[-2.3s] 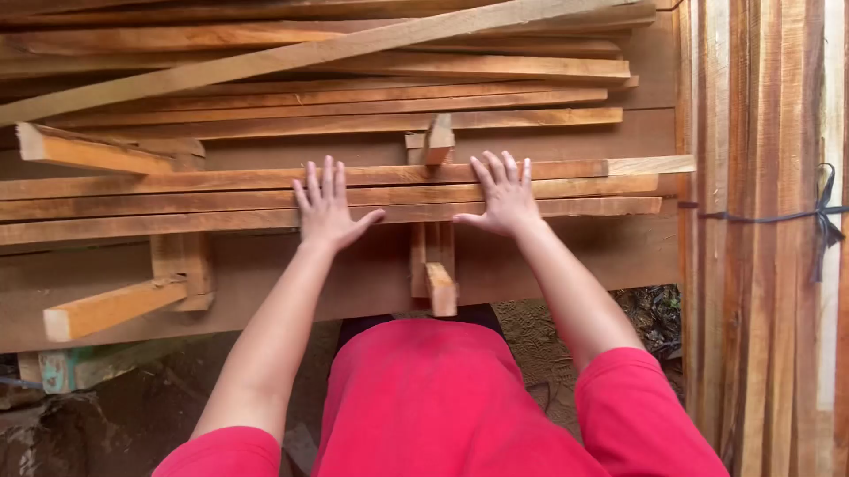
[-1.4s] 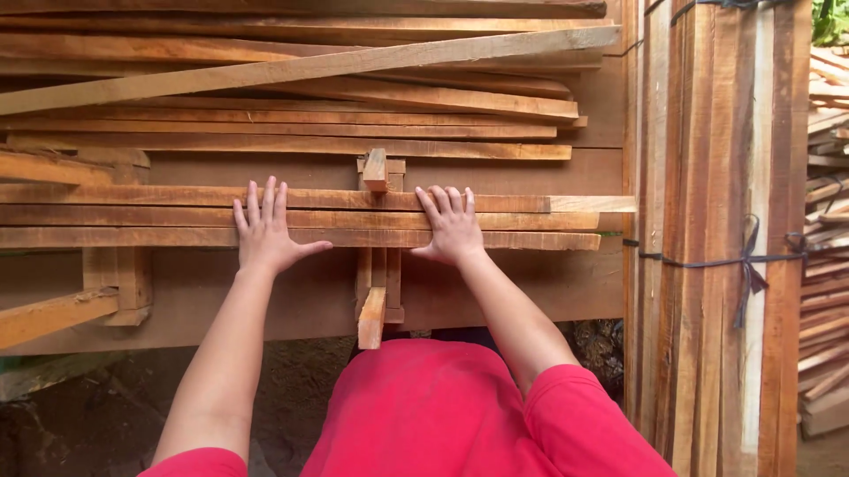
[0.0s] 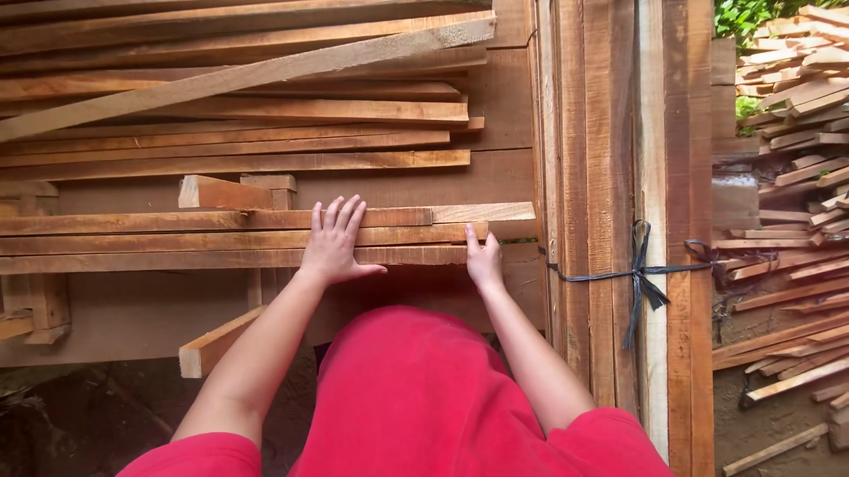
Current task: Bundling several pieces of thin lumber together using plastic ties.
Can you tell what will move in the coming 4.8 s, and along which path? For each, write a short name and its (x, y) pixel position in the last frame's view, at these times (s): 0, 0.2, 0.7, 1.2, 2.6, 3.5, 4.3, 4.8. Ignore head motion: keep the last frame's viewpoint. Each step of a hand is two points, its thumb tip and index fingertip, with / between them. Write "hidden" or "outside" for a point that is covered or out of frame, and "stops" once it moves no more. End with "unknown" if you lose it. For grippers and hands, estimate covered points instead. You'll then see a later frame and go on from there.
left hand: (381, 271)/(364, 203) (377, 271)/(364, 203) (377, 270)/(366, 204) (377, 268)/(367, 205) (391, 276)/(377, 205) (390, 269)/(380, 206) (394, 228)/(389, 208) (422, 226)/(415, 207)
right hand: (466, 226)/(473, 230) (466, 228)/(470, 235) (490, 227)/(480, 235) (452, 265)/(455, 247) (474, 210)/(474, 222) (491, 200)/(490, 213) (537, 208)/(540, 204) (539, 209)/(535, 198)

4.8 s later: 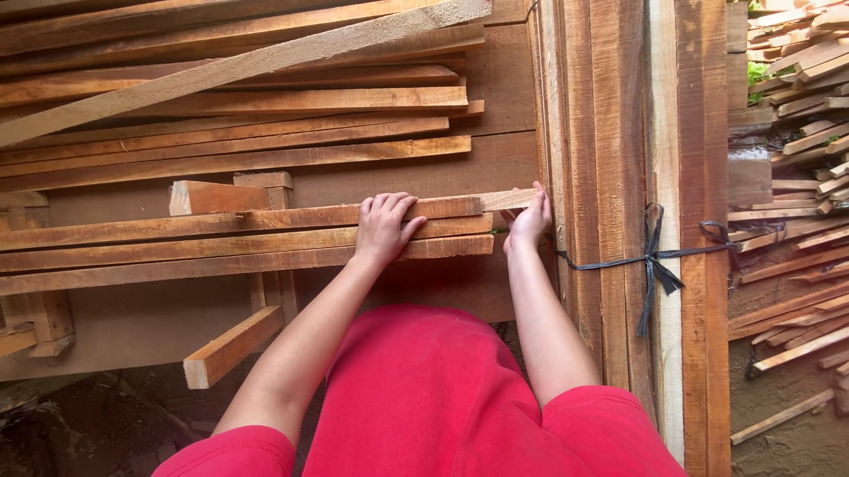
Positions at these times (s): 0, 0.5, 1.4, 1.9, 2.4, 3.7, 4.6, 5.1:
left hand: (423, 219)/(415, 200) (420, 220)/(413, 199) (425, 237)/(411, 194) (424, 261)/(409, 197) (414, 260)/(422, 217) (413, 258)/(415, 235) (406, 257)/(378, 194) (405, 252)/(383, 189)
right hand: (545, 193)/(540, 181) (512, 195)/(509, 183) (483, 195)/(490, 198) (483, 212)/(479, 221) (499, 233)/(489, 234) (467, 257)/(477, 234) (462, 192)/(468, 196) (411, 228)/(429, 190)

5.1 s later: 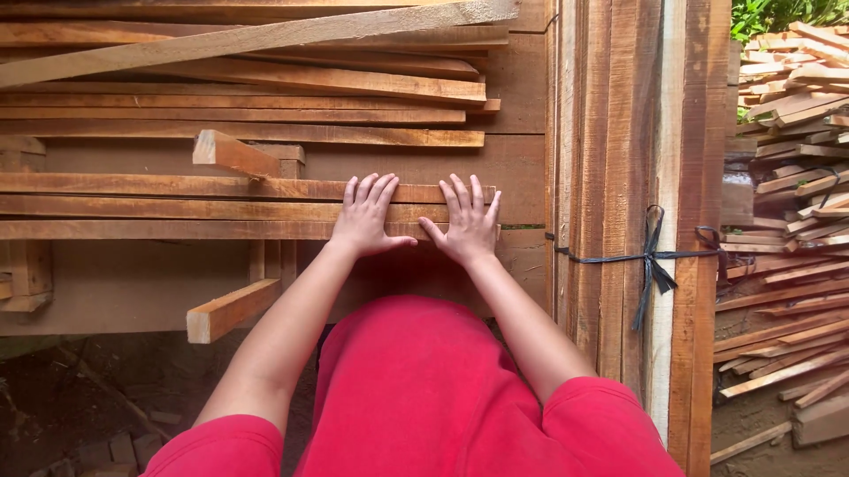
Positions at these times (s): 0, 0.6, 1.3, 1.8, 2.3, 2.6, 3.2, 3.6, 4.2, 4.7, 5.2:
bundle of thin wooden slats: (172, 208) (108, 207) (75, 210) (110, 209) (101, 203) (106, 205) (120, 203) (115, 200) (154, 209) (158, 206) (165, 202)
left hand: (411, 243)/(396, 178) (299, 212)/(302, 209) (127, 246)/(101, 167) (133, 240)/(121, 175) (93, 239)/(94, 237) (25, 196)/(98, 220) (27, 177)/(83, 210) (46, 200)/(92, 228) (133, 240)/(123, 171) (129, 236)/(117, 168) (130, 234)/(103, 169)
right hand: (422, 219)/(442, 184) (402, 210)/(411, 192) (148, 216)/(177, 175) (174, 249)/(154, 173) (192, 247)/(201, 249) (206, 201)/(237, 221) (232, 196)/(246, 202) (156, 239)/(173, 236) (182, 242)/(172, 170) (177, 240)/(158, 165) (181, 238)/(158, 161)

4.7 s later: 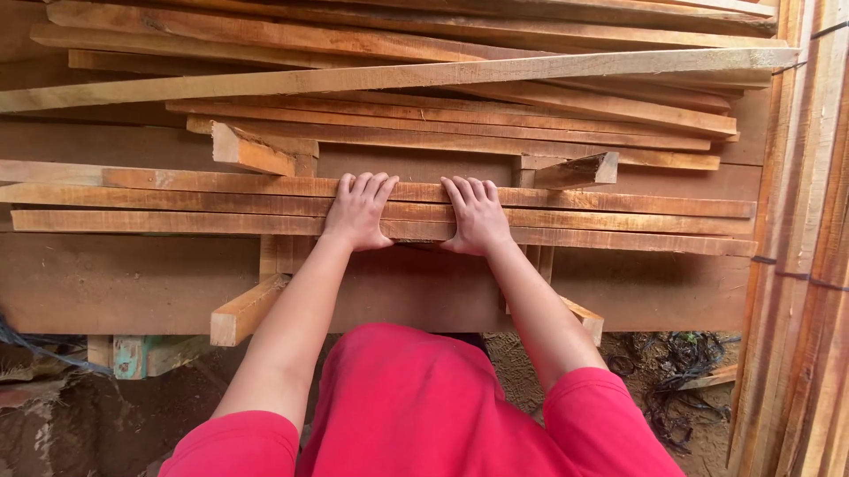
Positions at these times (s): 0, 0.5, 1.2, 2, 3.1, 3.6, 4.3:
bundle of thin wooden slats: (398, 212) (394, 208) (340, 205) stops
black plastic tie: hidden hidden hidden hidden hidden (45, 291) outside
left hand: (384, 241)/(394, 176) (387, 240)/(386, 177) (331, 213)/(320, 188) (174, 245)/(151, 208) outside (19, 296)/(27, 286) (5, 265)/(12, 259)
right hand: (447, 248)/(446, 177) (448, 246)/(448, 173) (347, 228)/(345, 204) (229, 229)/(242, 195) (17, 284)/(31, 268) (55, 281)/(72, 276) outside

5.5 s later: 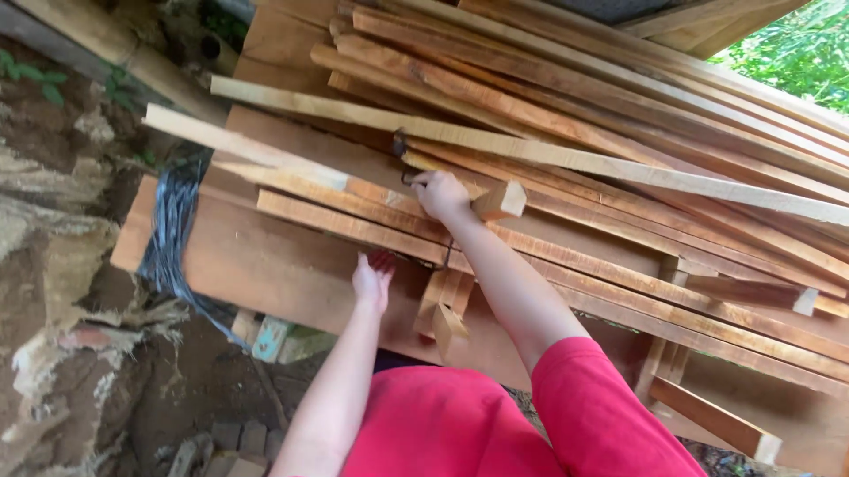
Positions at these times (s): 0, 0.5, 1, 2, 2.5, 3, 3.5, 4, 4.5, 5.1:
black plastic tie: (422, 183) (412, 207) (412, 219) (419, 219) (427, 214) (434, 255) (417, 235) (409, 208) (401, 219) (407, 224)
left hand: (361, 250)/(376, 249) (354, 232)/(373, 225) (318, 248)/(338, 242) (372, 249)/(385, 242) (380, 275)/(383, 273) (394, 277)/(404, 296) (403, 238)/(408, 273) (407, 202)/(420, 222) (391, 193)/(400, 220) (423, 182)/(421, 212)
right hand: (417, 187)/(414, 186) (414, 213)/(423, 214) (419, 211)/(427, 213) (419, 218)/(423, 220) (425, 203)/(429, 204) (437, 238)/(421, 236) (426, 184)/(416, 199) (411, 185)/(410, 207) (412, 217)/(406, 212) (411, 216)/(412, 220)

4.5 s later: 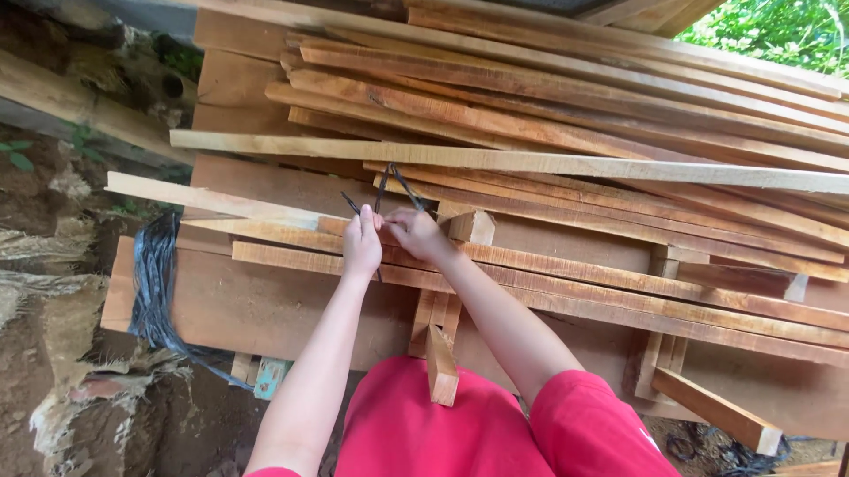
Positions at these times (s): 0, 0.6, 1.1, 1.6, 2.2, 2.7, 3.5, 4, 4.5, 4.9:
black plastic tie: (378, 232) (385, 235) (388, 234) (389, 232) (388, 232) (387, 231) (392, 241) (390, 232) (393, 232) (399, 228)
left hand: (363, 208)/(376, 233) (396, 191)/(399, 221) (401, 190)/(391, 213) (394, 223)/(391, 220) (389, 225)/(388, 223) (383, 220)/(387, 222) (388, 252)/(392, 276) (385, 230)/(378, 247) (390, 237)/(388, 252) (393, 238)/(391, 252)
right hand: (389, 227)/(384, 222) (388, 227)/(390, 231) (391, 223)/(391, 227) (396, 214)/(392, 216) (401, 231)/(394, 232) (392, 222)/(387, 220) (397, 211)/(399, 212) (400, 204)/(401, 210) (399, 204)/(401, 206) (403, 196)/(401, 214)

